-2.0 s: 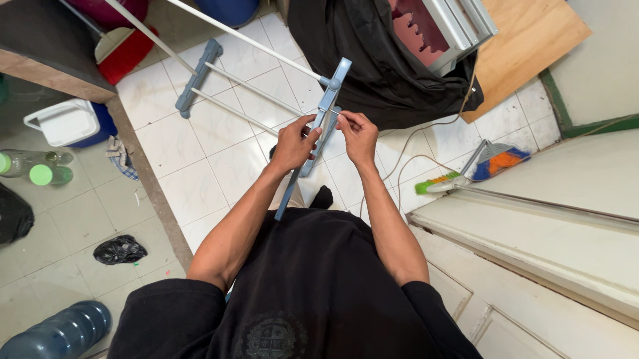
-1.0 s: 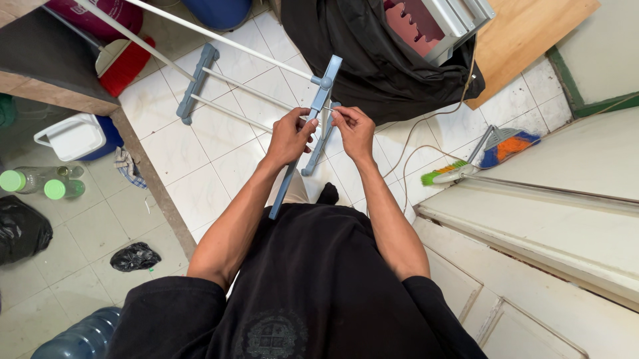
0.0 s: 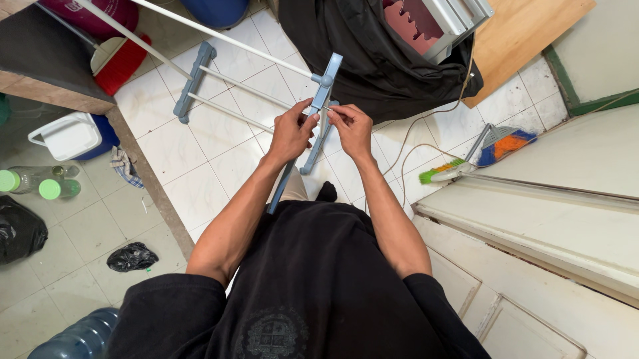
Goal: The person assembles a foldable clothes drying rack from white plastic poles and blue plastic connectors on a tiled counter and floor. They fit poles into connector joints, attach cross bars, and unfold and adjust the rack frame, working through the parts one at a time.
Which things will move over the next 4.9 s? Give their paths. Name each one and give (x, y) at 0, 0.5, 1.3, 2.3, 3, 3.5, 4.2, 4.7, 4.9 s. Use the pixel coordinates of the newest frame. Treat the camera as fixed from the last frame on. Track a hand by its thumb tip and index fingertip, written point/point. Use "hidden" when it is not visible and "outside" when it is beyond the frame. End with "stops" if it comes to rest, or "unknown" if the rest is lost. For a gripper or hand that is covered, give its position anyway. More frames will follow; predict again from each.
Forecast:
white and blue drying rack frame: (218, 35) (222, 38) (227, 39) (232, 43) (232, 43) (244, 44) stops

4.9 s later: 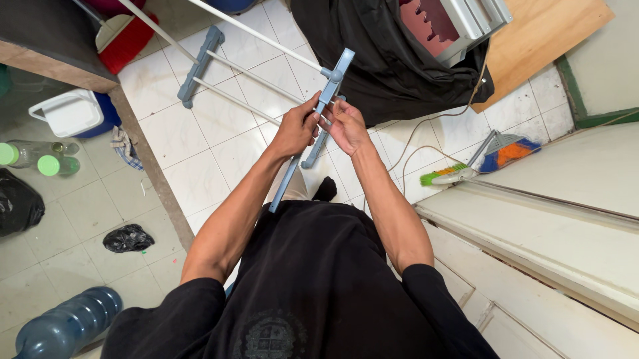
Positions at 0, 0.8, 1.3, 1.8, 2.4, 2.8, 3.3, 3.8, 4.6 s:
white and blue drying rack frame: (254, 33) (248, 31) (249, 28) (259, 31) (267, 37) (268, 35) (265, 32) (274, 35) (277, 2)
blue plastic rack arm: (296, 159) (301, 159) (299, 154) (301, 154) (300, 157) (304, 152) (304, 149) (300, 152) (329, 106)
left hand: (317, 115)/(321, 91) (322, 117)/(321, 91) (319, 114)/(320, 90) (319, 114)/(320, 99) (321, 118)/(316, 103) (323, 113)/(321, 102) (325, 108)/(325, 101) (311, 118)/(308, 112) (228, 135)/(231, 130)
right hand: (336, 103)/(328, 100) (335, 101)/(328, 103) (338, 101)/(325, 97) (337, 100)/(327, 93) (341, 101)/(328, 100) (342, 99)/(329, 100) (345, 99)/(329, 102) (337, 105)/(330, 104) (289, 122)/(284, 121)

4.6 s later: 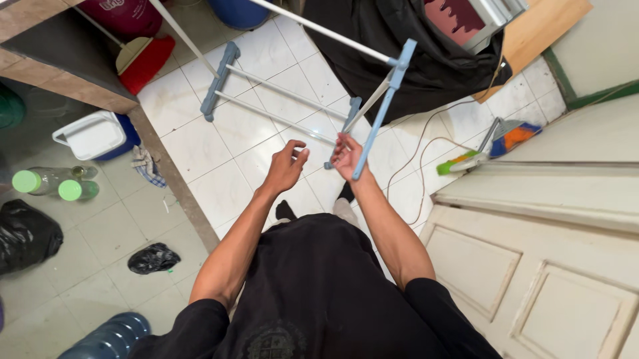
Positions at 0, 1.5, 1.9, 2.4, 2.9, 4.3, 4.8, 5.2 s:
left hand: (307, 151)/(304, 146) (32, 81)/(40, 80) outside/(2, 37) outside outside outside outside outside
right hand: (347, 134)/(340, 134) (91, 50)/(92, 55) (39, 2)/(44, 6) outside outside outside outside outside

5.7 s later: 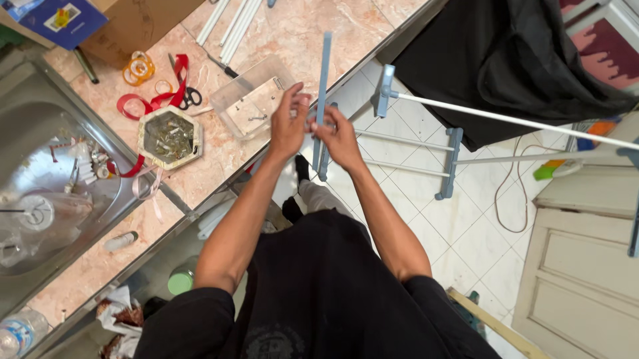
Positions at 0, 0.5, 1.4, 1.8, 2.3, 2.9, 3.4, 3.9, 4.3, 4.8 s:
white and blue drying rack frame: (514, 120) (514, 120) (514, 120) (514, 120) (514, 120) (514, 120) (514, 120) (512, 159) (514, 156) (524, 159)
blue plastic rack arm: (323, 85) (333, 153) (353, 191) (335, 173) (305, 134) (319, 144) (373, 211) (384, 213) stops
left hand: (304, 102)/(301, 88) (344, 134)/(344, 112) (357, 167)/(351, 157) (328, 160)/(319, 153) (253, 115)/(258, 110) (256, 129)/(258, 127) (382, 122)/(386, 120) (400, 141)/(405, 137) (399, 144)/(403, 140) (394, 135)/(397, 130)
right hand: (314, 127)/(315, 108) (386, 120)/(380, 120) (362, 142)/(365, 145) (336, 137)/(330, 137) (310, 103)/(305, 103) (325, 114)/(321, 111) (376, 176)/(368, 171) (387, 175)/(378, 172) (389, 166)/(382, 164) (392, 164)/(389, 154)

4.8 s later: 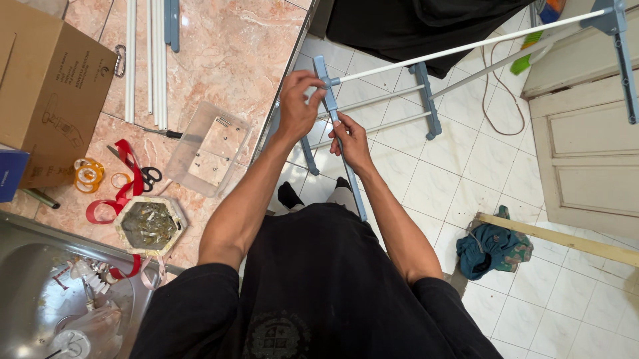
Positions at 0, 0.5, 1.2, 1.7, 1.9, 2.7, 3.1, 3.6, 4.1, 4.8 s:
left hand: (321, 95)/(321, 88) (316, 104)/(313, 104) (318, 106)/(316, 108) (318, 107)/(321, 105) (318, 107)/(322, 101) (319, 107)/(328, 105) (321, 106)/(327, 108) (320, 106)/(324, 108) (323, 106)/(307, 84) (332, 88)/(317, 51)
right hand: (336, 122)/(331, 112) (333, 118)/(335, 101) (332, 118)/(332, 101) (333, 119)/(334, 102) (334, 120)/(334, 104) (331, 121)/(330, 105) (331, 122)/(333, 104) (330, 121)/(334, 102) (338, 122)/(336, 126) (338, 117)/(332, 127)

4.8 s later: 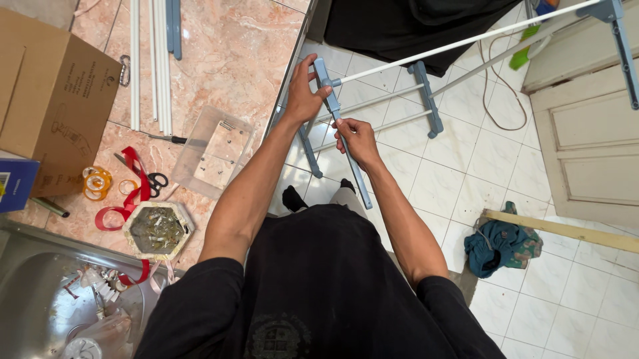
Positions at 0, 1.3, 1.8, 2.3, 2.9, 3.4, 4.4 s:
white and blue drying rack frame: (467, 41) (490, 8) (487, 0) (472, 7) (448, 24) (462, 18) (462, 19)
blue plastic rack arm: (626, 63) (626, 63) outside outside outside outside outside
blue plastic rack arm: (352, 161) (354, 137) (348, 137) (334, 137) (310, 121) (333, 137) (342, 146)
left hand: (330, 90)/(314, 53) (337, 81)/(331, 51) (324, 81)/(318, 51) (312, 77)/(305, 52) (319, 95)/(300, 61) (398, 47)/(399, 38) (392, 59)/(398, 36)
right hand: (337, 119)/(332, 128) (384, 56)/(383, 52) (421, 28)/(425, 24) (439, 53)/(438, 47) (539, 38)/(535, 36) (510, 12)/outside (509, 5)/(503, 3)

